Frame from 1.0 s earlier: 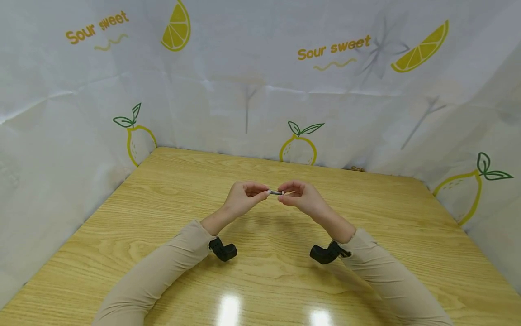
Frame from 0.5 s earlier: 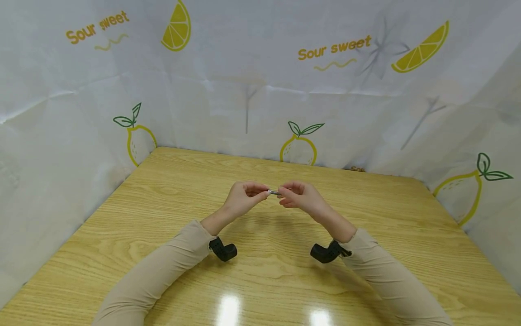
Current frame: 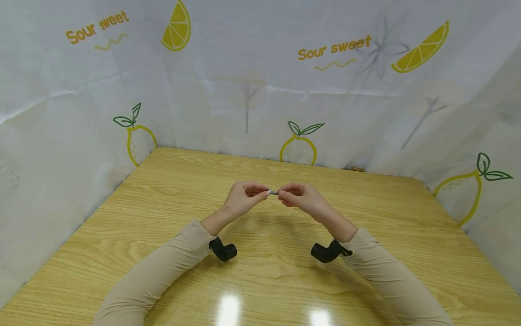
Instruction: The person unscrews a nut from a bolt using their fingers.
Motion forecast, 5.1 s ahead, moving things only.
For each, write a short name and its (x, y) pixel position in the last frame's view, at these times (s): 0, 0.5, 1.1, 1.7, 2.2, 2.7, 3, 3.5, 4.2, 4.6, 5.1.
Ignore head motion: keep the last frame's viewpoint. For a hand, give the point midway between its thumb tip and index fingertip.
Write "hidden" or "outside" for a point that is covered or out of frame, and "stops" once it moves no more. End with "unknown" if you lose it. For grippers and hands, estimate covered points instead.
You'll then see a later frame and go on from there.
metal bolt: (274, 193) (275, 193) (274, 192) (274, 192) (275, 193) (275, 192) (273, 193) (274, 192) (271, 192) (267, 192) (264, 200)
small metal nut: (283, 193) (284, 193) (283, 193) (284, 193) (284, 193) (283, 193) (284, 193) (285, 193) (288, 192) (294, 196) (298, 202)
left hand: (275, 192) (276, 192) (275, 192) (275, 192) (276, 192) (276, 192) (275, 192) (275, 191) (271, 190) (267, 192) (265, 199)
right hand: (285, 194) (285, 195) (285, 192) (286, 194) (285, 195) (285, 191) (285, 194) (286, 195) (292, 194) (299, 197) (303, 205)

